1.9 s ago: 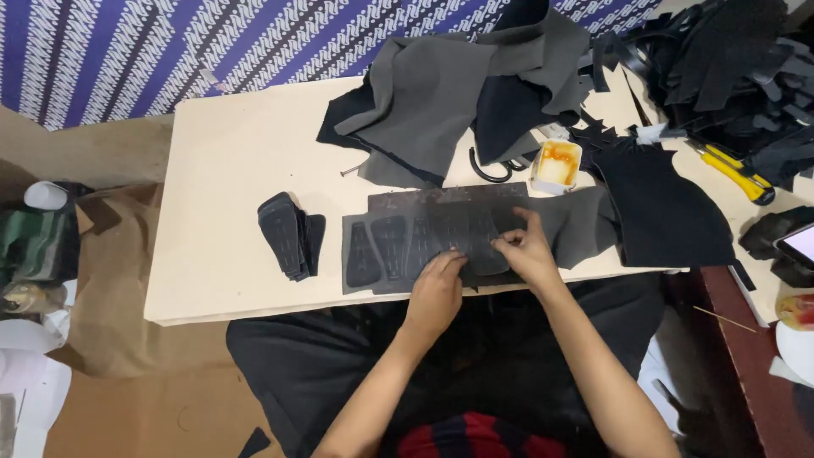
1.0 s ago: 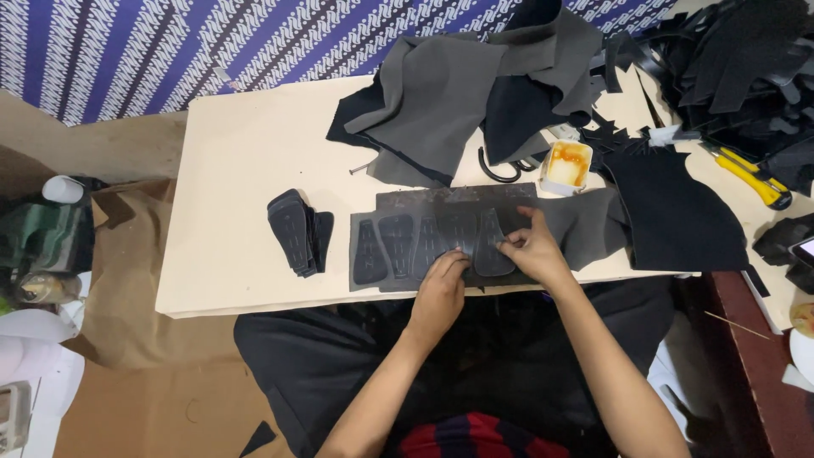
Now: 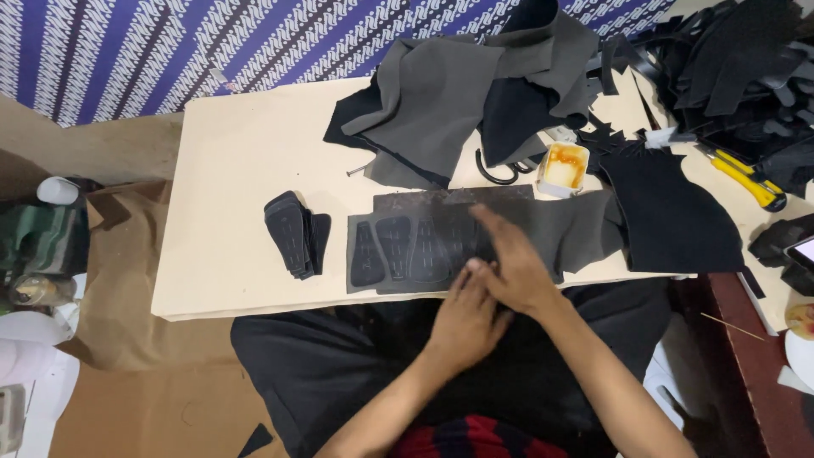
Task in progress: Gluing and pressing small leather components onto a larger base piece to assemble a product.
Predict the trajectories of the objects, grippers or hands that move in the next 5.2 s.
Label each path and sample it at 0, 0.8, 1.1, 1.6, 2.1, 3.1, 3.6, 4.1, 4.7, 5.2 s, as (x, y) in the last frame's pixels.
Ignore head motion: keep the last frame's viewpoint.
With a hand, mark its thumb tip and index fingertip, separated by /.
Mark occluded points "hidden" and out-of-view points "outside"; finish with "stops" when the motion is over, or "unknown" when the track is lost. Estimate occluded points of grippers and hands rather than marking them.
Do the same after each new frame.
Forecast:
left hand: (509, 312)/(506, 277) (428, 302)/(444, 283) (363, 272)/(347, 255) (380, 258)/(349, 249) (358, 249)/(332, 239) (508, 250)/(482, 212) (507, 252)/(476, 216) (497, 240)/(474, 216) (304, 229)/(281, 222) (290, 234)/(278, 229)
right hand: (469, 260)/(476, 211) (447, 236)/(463, 173) (426, 255)/(438, 197) (484, 232)/(511, 188) (555, 244)/(618, 199) (536, 190)/(561, 172) (563, 167)/(571, 160) (554, 181)/(570, 176) (548, 188)/(562, 195) (562, 254)/(572, 229)

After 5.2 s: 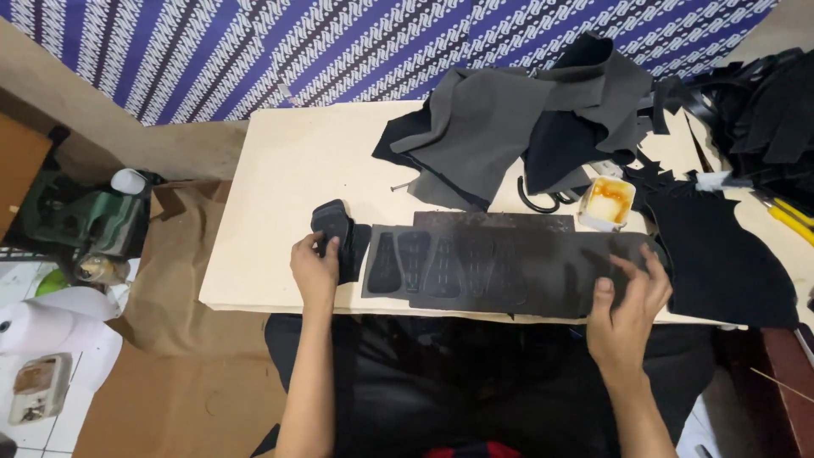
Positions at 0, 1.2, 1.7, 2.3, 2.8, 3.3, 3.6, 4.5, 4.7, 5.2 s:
small tapered black leather piece: (331, 230) (486, 352) (487, 349) (488, 401) (477, 410) (494, 358) (510, 365) (507, 383) (506, 380) (514, 343)
left hand: (334, 239)/(322, 234) (488, 350)/(493, 300) (488, 309)/(477, 332) (514, 361)/(530, 359) (514, 378)/(523, 389) (497, 324)/(509, 317) (506, 326)/(513, 328) (509, 341)/(516, 339) (507, 335)/(512, 337) (508, 334)/(517, 323)
right hand: (605, 282)/(615, 259) (505, 342)/(555, 267) (582, 344)/(595, 287) (556, 365)/(521, 346) (561, 384)/(521, 355) (769, 410)/(765, 377) (584, 389)/(568, 347) (551, 364)/(528, 328) (567, 378)/(528, 353) (535, 363)/(571, 300)

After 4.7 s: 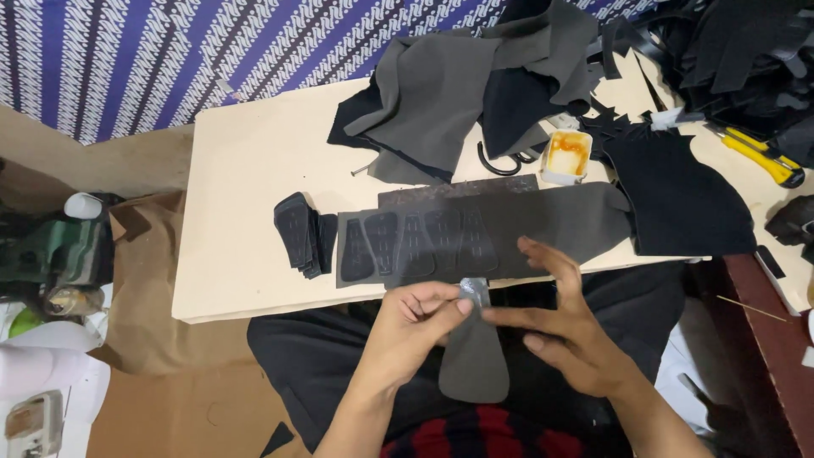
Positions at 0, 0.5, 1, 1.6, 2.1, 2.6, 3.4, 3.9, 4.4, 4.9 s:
small tapered black leather piece: (474, 345) (477, 308) (475, 326) (473, 308) (459, 284) (446, 271) (497, 263) (455, 333) (453, 321) (449, 304)
left hand: (469, 302)/(476, 303) (469, 300)/(478, 287) (471, 314)/(485, 310) (464, 289)/(478, 290) (465, 292)/(469, 278) (455, 279)/(456, 266) (456, 329)/(454, 288) (470, 319)/(479, 291) (461, 306)/(463, 294) (449, 284)/(450, 270)
right hand: (528, 334)/(489, 316) (501, 324)/(527, 257) (503, 328)/(479, 288) (513, 337)/(487, 300) (512, 328)/(503, 284) (482, 341)/(478, 299) (520, 281)/(610, 214) (502, 312)/(479, 296) (519, 301)/(491, 287) (546, 185)/(569, 158)

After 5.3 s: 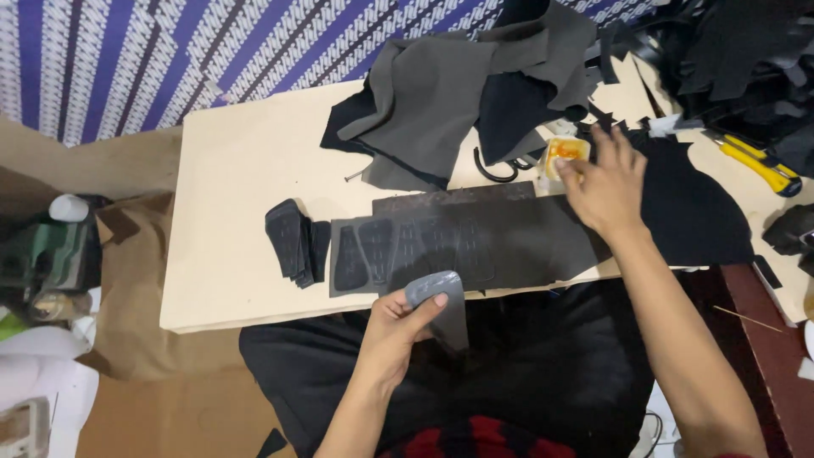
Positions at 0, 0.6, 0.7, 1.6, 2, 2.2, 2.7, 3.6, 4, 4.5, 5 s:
small tapered black leather piece: (443, 308) (449, 337) (458, 348) (433, 338) (424, 329) (423, 322) (427, 323) (539, 272) (509, 245) stops
left hand: (444, 297)/(448, 286) (455, 309)/(460, 291) (460, 314)/(466, 299) (451, 321)/(456, 301) (445, 317)/(447, 305) (442, 313)/(444, 298) (441, 316)/(441, 301) (447, 287)/(461, 275) (474, 289)/(486, 277) (478, 293)/(488, 278) (479, 298)/(490, 279)
right hand: (558, 167)/(563, 172) (531, 252)/(520, 252) (502, 303)/(481, 288) (470, 325)/(468, 282) (484, 335)/(456, 318) (486, 337)/(460, 322) (611, 330)/(670, 268) (544, 253)/(539, 163) (505, 231)/(492, 177) (506, 228)/(496, 180) (505, 238)/(495, 188)

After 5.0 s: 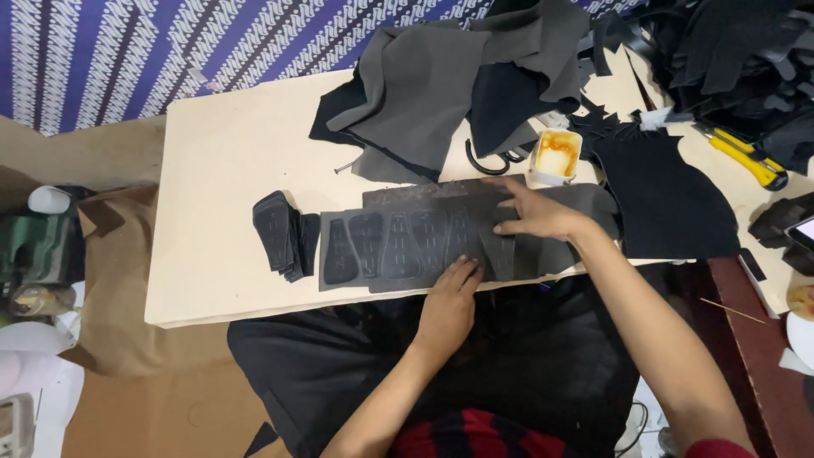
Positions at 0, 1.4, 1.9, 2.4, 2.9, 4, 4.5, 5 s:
long grey leather base strip: (468, 237) (468, 237) (468, 237) (468, 237) (468, 237) (472, 242) (462, 242) (439, 241)
small tapered black leather piece: (463, 238) (463, 238) (463, 238) (463, 238) (463, 238) (463, 238) (463, 247) (444, 242)
small tapered black leather piece: (499, 238) (489, 237) (489, 237) (492, 237) (492, 237) hidden (493, 248) (480, 242)
left hand: (470, 291)/(480, 272) (491, 290)/(495, 265) (489, 295)/(496, 266) (489, 304)/(493, 280) (488, 306)/(496, 268) (354, 263)/(334, 253) (350, 255)/(322, 243) (327, 238)/(311, 230)
right hand: (496, 231)/(486, 181) (490, 218)/(478, 174) (492, 214)/(482, 175) (454, 269)/(441, 222) (445, 212)/(448, 162) (464, 256)/(480, 193) (560, 237)/(602, 183) (575, 234)/(613, 179)

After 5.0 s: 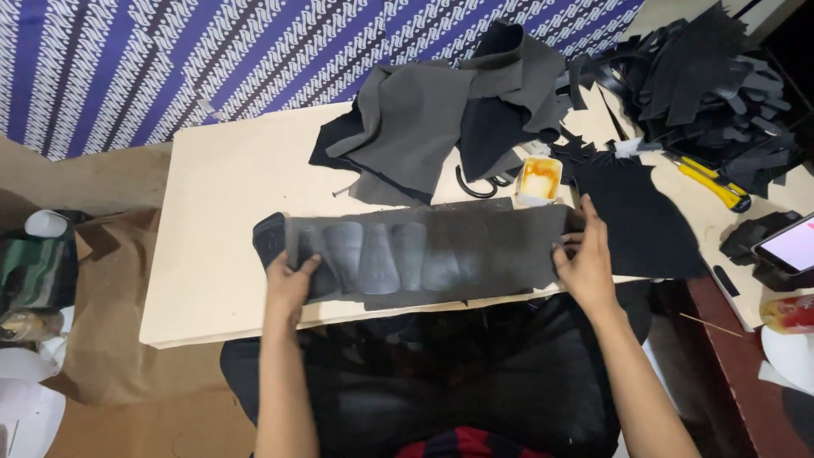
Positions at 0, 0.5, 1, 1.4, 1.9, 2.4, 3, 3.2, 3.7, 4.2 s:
small tapered black leather piece: (436, 256) (421, 262) (421, 262) (420, 262) (403, 261) stops
small tapered black leather piece: (469, 254) (451, 257) (451, 258) (450, 257) (432, 255) stops
stack of black leather pieces: (270, 238) (270, 238) (270, 238) (270, 238) (270, 238) (270, 238) (270, 238) (270, 238) (306, 238) (323, 223)
left hand: (325, 252)/(310, 246) (296, 259)/(279, 255) (319, 280)/(288, 246) (383, 282)/(376, 256) (475, 293)/(468, 256) (474, 291)/(467, 255) (467, 280)/(467, 258) (449, 268)/(448, 249) (305, 233)/(291, 245) (348, 221)/(325, 228)
right hand: (559, 248)/(591, 196) (540, 260)/(570, 206) (552, 275)/(568, 228) (569, 268)/(552, 219) (490, 223)/(479, 209) (470, 227)/(479, 224) (511, 172)/(521, 124) (537, 184)/(552, 156) (545, 233)/(562, 212) (522, 264)/(535, 241)

